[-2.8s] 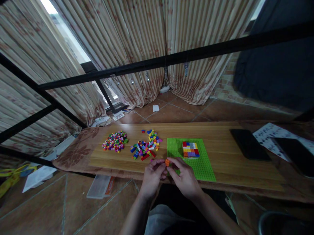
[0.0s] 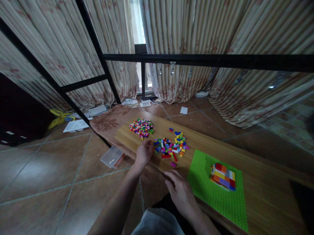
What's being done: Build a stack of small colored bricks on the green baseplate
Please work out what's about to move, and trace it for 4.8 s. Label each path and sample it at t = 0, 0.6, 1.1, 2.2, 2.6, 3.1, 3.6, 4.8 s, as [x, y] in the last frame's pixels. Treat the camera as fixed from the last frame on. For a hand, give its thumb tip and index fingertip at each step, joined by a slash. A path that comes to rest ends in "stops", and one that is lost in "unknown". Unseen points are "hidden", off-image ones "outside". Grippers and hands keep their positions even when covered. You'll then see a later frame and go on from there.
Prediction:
blue brick: hidden [171, 159] [209, 185] [228, 185] [234, 194] [232, 169] stops
left hand: [152, 146]/[153, 142] [170, 162]/[170, 161] [210, 191]/[208, 190] [226, 190]/[221, 187] [236, 195]/[239, 198] [224, 160]/[228, 161] [229, 167]/[233, 166] [228, 167]/[233, 167]
right hand: [168, 181]/[162, 174] [174, 175]/[175, 160] [209, 193]/[208, 181] [228, 193]/[230, 185] [236, 200]/[228, 189] [237, 173]/[231, 167] [236, 173]/[229, 167] [234, 169]/[230, 168]

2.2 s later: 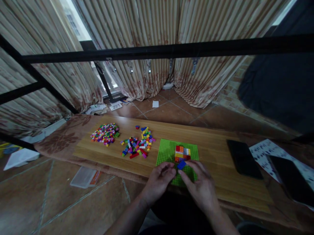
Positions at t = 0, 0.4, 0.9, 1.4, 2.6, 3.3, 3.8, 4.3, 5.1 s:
blue brick: [182, 164] [184, 171] [186, 148] [187, 149] stops
pink brick: [145, 154] [145, 154] [145, 154] [145, 154] [145, 154] [145, 154] [145, 154] [145, 153] [133, 147]
left hand: [177, 171]/[177, 168] [184, 172]/[188, 173] [180, 143]/[183, 142] [185, 147]/[188, 145] [184, 148]/[188, 146] [174, 141]/[178, 140] [135, 169]/[138, 164] [131, 161]/[133, 159] [129, 163]/[131, 157]
right hand: [182, 172]/[184, 163] [186, 175]/[181, 168] [190, 151]/[186, 147] [190, 151]/[186, 147] [188, 148]/[186, 148] [200, 148]/[197, 147] [151, 166]/[148, 164] [145, 155]/[145, 151] [133, 151]/[134, 147]

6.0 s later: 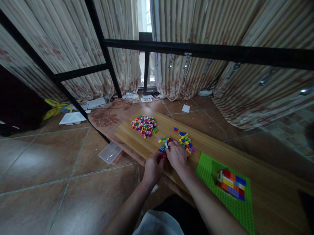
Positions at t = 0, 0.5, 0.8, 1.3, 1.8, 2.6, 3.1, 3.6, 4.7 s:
white brick: [167, 146] [167, 146] [178, 153] [237, 191] [262, 206] [228, 222] outside [259, 197] [241, 181]
small magenta brick: hidden hidden hidden hidden [253, 200] [220, 218] [215, 217] hidden hidden
left hand: [163, 159]/[165, 156] [164, 156]/[166, 152] [162, 144]/[156, 136] [204, 166]/[201, 157] [263, 205]/[259, 203] [229, 228]/[227, 229] [228, 232]/[218, 226] [180, 148]/[180, 147] [238, 176]/[240, 175]
right hand: [167, 148]/[168, 147] [169, 148]/[170, 148] [179, 157]/[177, 158] [239, 197]/[236, 197] [259, 208]/[252, 204] [230, 223]/[221, 219] [231, 231]/[222, 228] [265, 201]/[262, 197] [249, 185]/[245, 182]

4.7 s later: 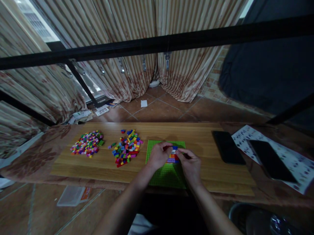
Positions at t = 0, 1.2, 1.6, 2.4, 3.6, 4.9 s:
left hand: [171, 148]/[174, 146] [135, 160]/[137, 156] [115, 172]/[114, 164] [116, 169]/[118, 165] [161, 151]/[162, 146] [159, 155]/[161, 152]
right hand: [177, 152]/[177, 150] [180, 164]/[181, 160] [141, 181]/[138, 179] [137, 156]/[135, 155] [179, 155]/[174, 154] [171, 161]/[171, 162]

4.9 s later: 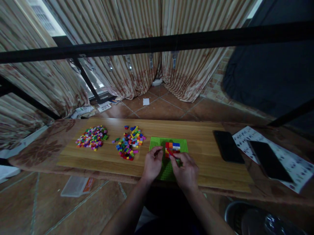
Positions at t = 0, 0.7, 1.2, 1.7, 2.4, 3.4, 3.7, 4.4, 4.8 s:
long red brick: [170, 153] [168, 154] [168, 152] [179, 155] [179, 152] [180, 155] stops
left hand: [162, 151]/[164, 148] [165, 154]/[168, 151] [166, 154]/[169, 151] [179, 161]/[184, 155] [177, 152]/[180, 158] stops
right hand: [173, 156]/[173, 157] [169, 160]/[169, 154] [169, 160]/[168, 153] [182, 164]/[181, 155] [181, 162]/[179, 155] stops

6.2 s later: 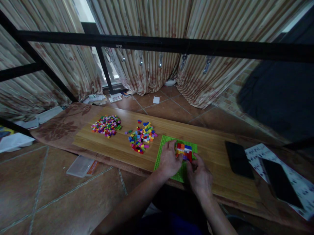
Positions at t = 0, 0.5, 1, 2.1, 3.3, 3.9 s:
long red brick: [190, 157] [190, 157] [200, 156] [187, 151] stops
left hand: [181, 154]/[177, 140] [187, 154]/[179, 140] [187, 155]/[180, 141] [178, 149]/[178, 143] [180, 148]/[181, 144] [161, 150]/[162, 148]
right hand: [189, 161]/[193, 153] [190, 163]/[192, 154] [198, 163]/[200, 156] [192, 153]/[190, 149] [191, 148]/[189, 150] [202, 160]/[198, 160]

